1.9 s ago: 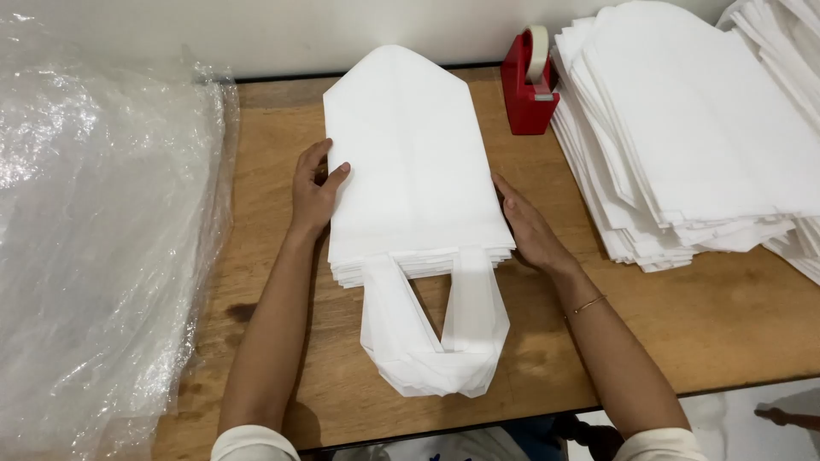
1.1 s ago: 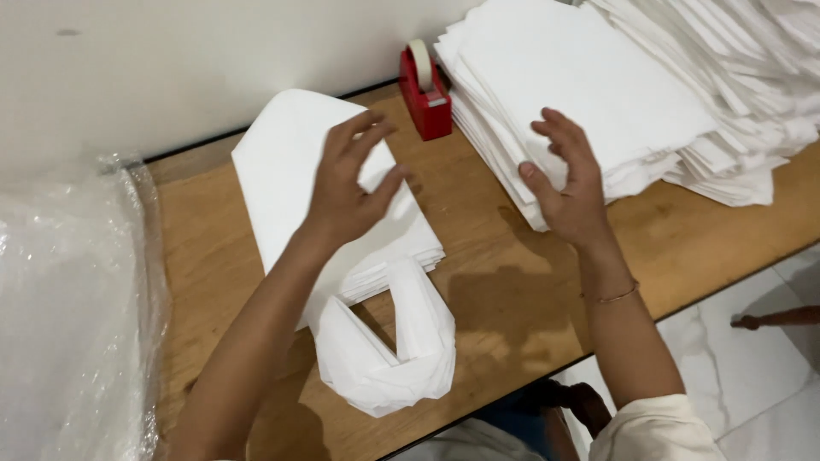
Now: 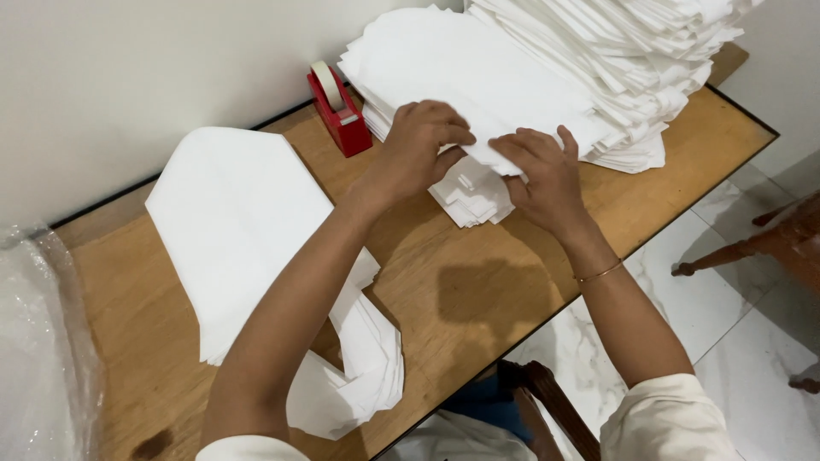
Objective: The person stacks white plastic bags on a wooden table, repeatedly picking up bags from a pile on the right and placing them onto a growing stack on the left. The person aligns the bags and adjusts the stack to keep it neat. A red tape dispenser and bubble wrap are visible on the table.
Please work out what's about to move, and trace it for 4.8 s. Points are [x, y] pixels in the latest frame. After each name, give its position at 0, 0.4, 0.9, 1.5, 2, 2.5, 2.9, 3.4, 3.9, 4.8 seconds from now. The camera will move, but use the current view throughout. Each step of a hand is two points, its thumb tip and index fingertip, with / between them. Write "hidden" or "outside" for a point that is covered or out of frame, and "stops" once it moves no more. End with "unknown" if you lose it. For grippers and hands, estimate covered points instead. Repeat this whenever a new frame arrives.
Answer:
white tote bag: [474, 87] [388, 149] [263, 167] [232, 222] [256, 230] [264, 222] [258, 221] [253, 223] [250, 215] [254, 230]
left hand: [464, 151]/[471, 146] [292, 87]/[291, 59] [39, 188]/outside [173, 250]/[138, 224] [170, 246]/[145, 235] [169, 252]/[149, 236] [175, 257]/[154, 235] [171, 254]/[149, 232] [172, 253]/[150, 230] [169, 272]/[155, 248]
right hand: [499, 168]/[488, 145] [441, 245]/[425, 189] [398, 221]/[357, 142] [339, 252]/[321, 199] [358, 345]/[313, 323] [370, 271]/[342, 255] [344, 255]/[338, 226] [351, 275]/[327, 255] [337, 255]/[335, 255] [343, 280]/[320, 261]

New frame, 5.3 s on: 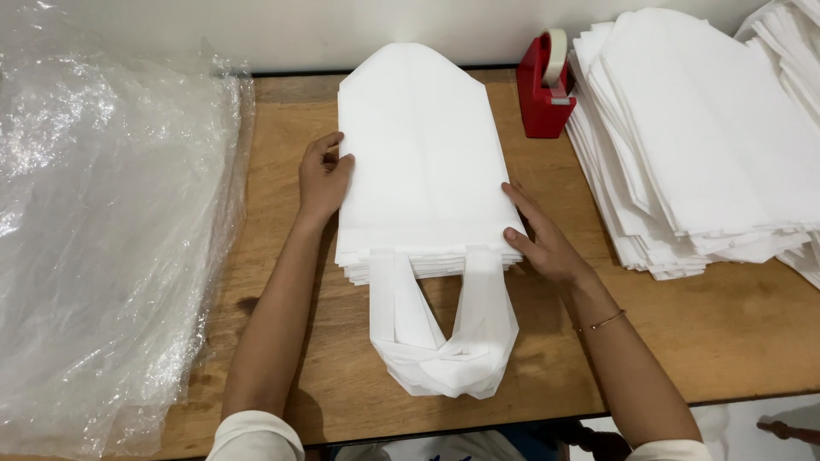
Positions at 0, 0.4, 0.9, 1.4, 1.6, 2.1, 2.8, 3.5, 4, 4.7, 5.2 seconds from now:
white tote bag: [423, 159] [423, 159] [424, 160] [425, 161] [426, 160] [426, 161] [431, 160] [437, 159] [441, 160] [451, 158] [452, 160]
neat stack of white tote bags: [424, 183] [425, 183] [426, 182] [427, 181] [427, 181] [428, 181] [431, 180] [439, 180] [444, 180] [454, 179] [454, 180]
left hand: [348, 158]/[341, 136] [353, 154]/[338, 132] [355, 158]/[336, 132] [341, 152]/[327, 131] [345, 153]/[335, 130] [349, 156]/[338, 131] [355, 154]/[342, 130] [363, 154]/[349, 129] [360, 155]/[350, 129] [367, 152]/[359, 129] [369, 150]/[361, 129]
right hand: [501, 229]/[502, 187] [504, 232]/[501, 188] [503, 235]/[495, 191] [528, 209]/[508, 174] [533, 207]/[513, 177] [534, 207]/[512, 175] [538, 210]/[516, 180] [538, 207]/[518, 172] [561, 193]/[530, 167] [576, 186]/[527, 163] [570, 188]/[530, 166]

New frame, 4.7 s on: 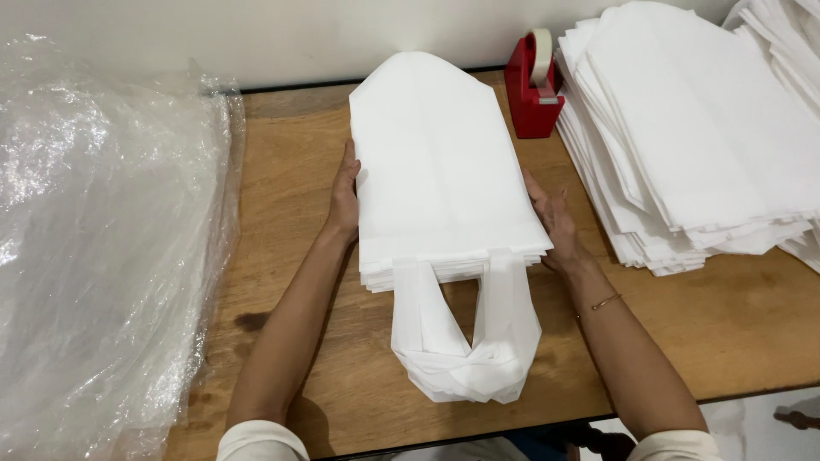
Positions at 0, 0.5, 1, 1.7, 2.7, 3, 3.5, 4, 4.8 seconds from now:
white tote bag: [441, 164] [442, 165] [442, 165] [441, 164] [454, 162] [453, 163] [452, 161] [460, 165] [460, 165]
neat stack of white tote bags: [443, 184] [444, 185] [444, 185] [442, 185] [454, 183] [452, 183] [451, 182] [457, 194] [457, 194]
left hand: [356, 162]/[349, 139] [359, 160]/[350, 139] [360, 159]/[351, 137] [359, 162]/[349, 139] [373, 158]/[360, 137] [372, 158]/[360, 138] [373, 157]/[360, 137] [368, 151]/[335, 132] [636, 220]/[700, 179]
right hand: [567, 186]/[517, 165] [561, 187]/[521, 167] [558, 188]/[519, 166] [545, 192]/[521, 169] [560, 182]/[534, 155] [557, 188]/[530, 167] [555, 189]/[530, 167] [562, 191]/[560, 159] [673, 243]/[731, 188]

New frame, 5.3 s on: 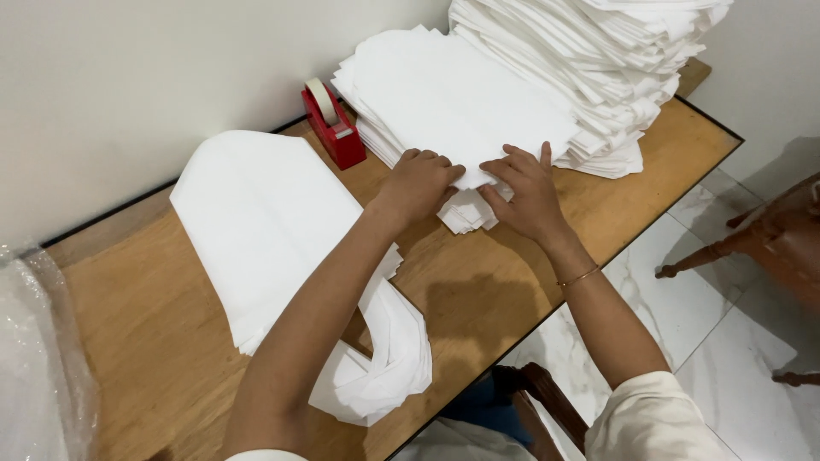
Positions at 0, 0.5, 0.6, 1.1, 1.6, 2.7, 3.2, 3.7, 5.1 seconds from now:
white tote bag: [461, 105] [411, 149] [393, 165] [259, 167] [237, 217] [284, 221] [277, 224] [277, 222] [271, 225]
left hand: [450, 192]/[459, 175] [328, 92]/[326, 86] [319, 127]/[295, 92] [20, 136]/outside [164, 237]/[136, 188] [205, 247]/[179, 231] [186, 265]/[177, 244] [200, 262]/[187, 246] [193, 259]/[181, 245]
right hand: [482, 188]/[483, 168] [463, 205]/[451, 206] [425, 242]/[408, 245] [422, 190]/[365, 133] [364, 297]/[367, 195] [422, 266]/[414, 265] [369, 214]/[348, 195] [378, 206]/[355, 193] [368, 218]/[355, 194]

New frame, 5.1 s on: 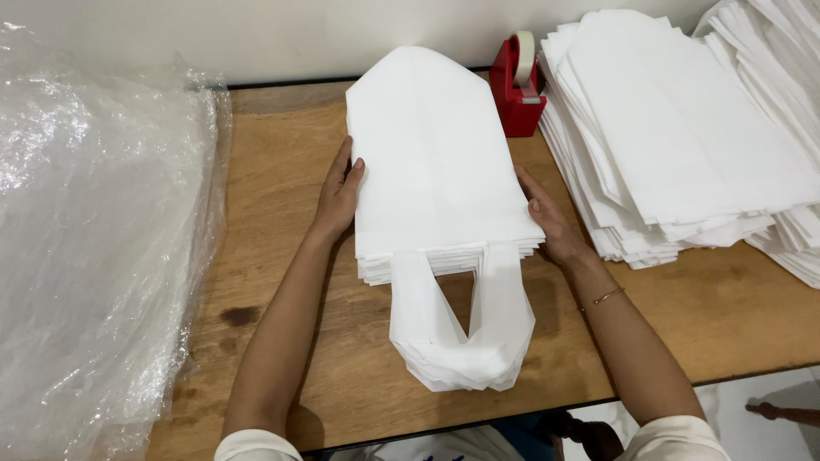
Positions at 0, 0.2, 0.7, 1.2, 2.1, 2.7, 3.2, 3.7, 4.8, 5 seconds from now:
white tote bag: [679, 115] [679, 115] [679, 115] [679, 115] [679, 115] [695, 109] [720, 99] [608, 99] [432, 151] [430, 162]
left hand: [360, 158]/[348, 140] [359, 159]/[348, 141] [366, 155]/[340, 136] [573, 199]/[591, 128] [645, 195]/[661, 176] [662, 186]/[653, 170] [697, 73]/[670, 42] [602, 12]/outside [373, 123]/[344, 103] [369, 137]/[341, 107]
right hand: [531, 197]/[522, 166] [532, 197]/[520, 166] [552, 192]/[530, 164] [741, 182]/[771, 146] [678, 181]/[708, 158] [678, 188]/[709, 159] [745, 180]/[758, 163] [608, 240]/[672, 170] [574, 295]/[537, 247] [566, 280]/[536, 235]

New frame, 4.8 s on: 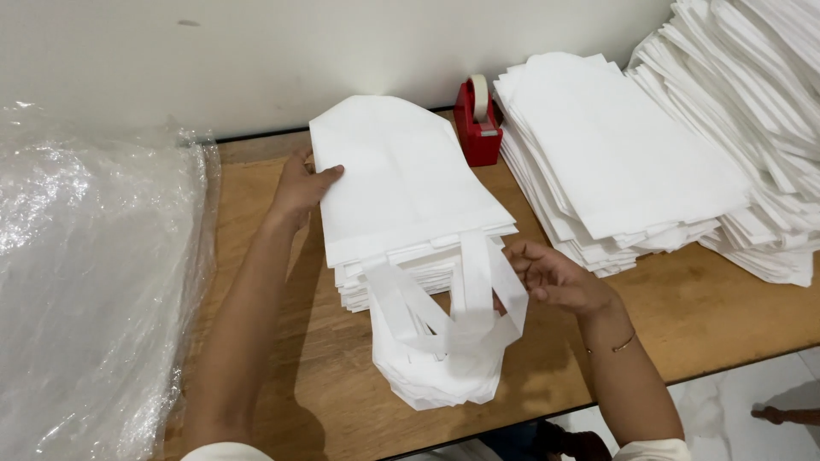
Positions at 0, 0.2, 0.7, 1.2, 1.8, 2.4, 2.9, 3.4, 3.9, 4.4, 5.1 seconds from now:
neat stack of white tote bags: [413, 271] [413, 271] [413, 271] [411, 210] [408, 208] [410, 208] [412, 209] [412, 209] [412, 208] [411, 216] [411, 216]
left hand: [344, 163]/[319, 147] [343, 175]/[316, 150] [347, 183]/[328, 168] [359, 191]/[330, 173] [323, 185]/[320, 174] [326, 188]/[325, 174] [324, 186]/[324, 172] [326, 189]/[325, 175] [326, 188]/[324, 174] [339, 174]/[299, 149] [565, 239]/[613, 205]
right hand: [530, 302]/[497, 261] [523, 289]/[496, 251] [507, 223]/[511, 219] [496, 228]/[483, 199] [511, 204]/[487, 186] [499, 179]/[469, 164] [502, 178]/[470, 167] [503, 177]/[469, 165] [496, 181]/[466, 165] [515, 210]/[506, 180] [605, 254]/[632, 210]

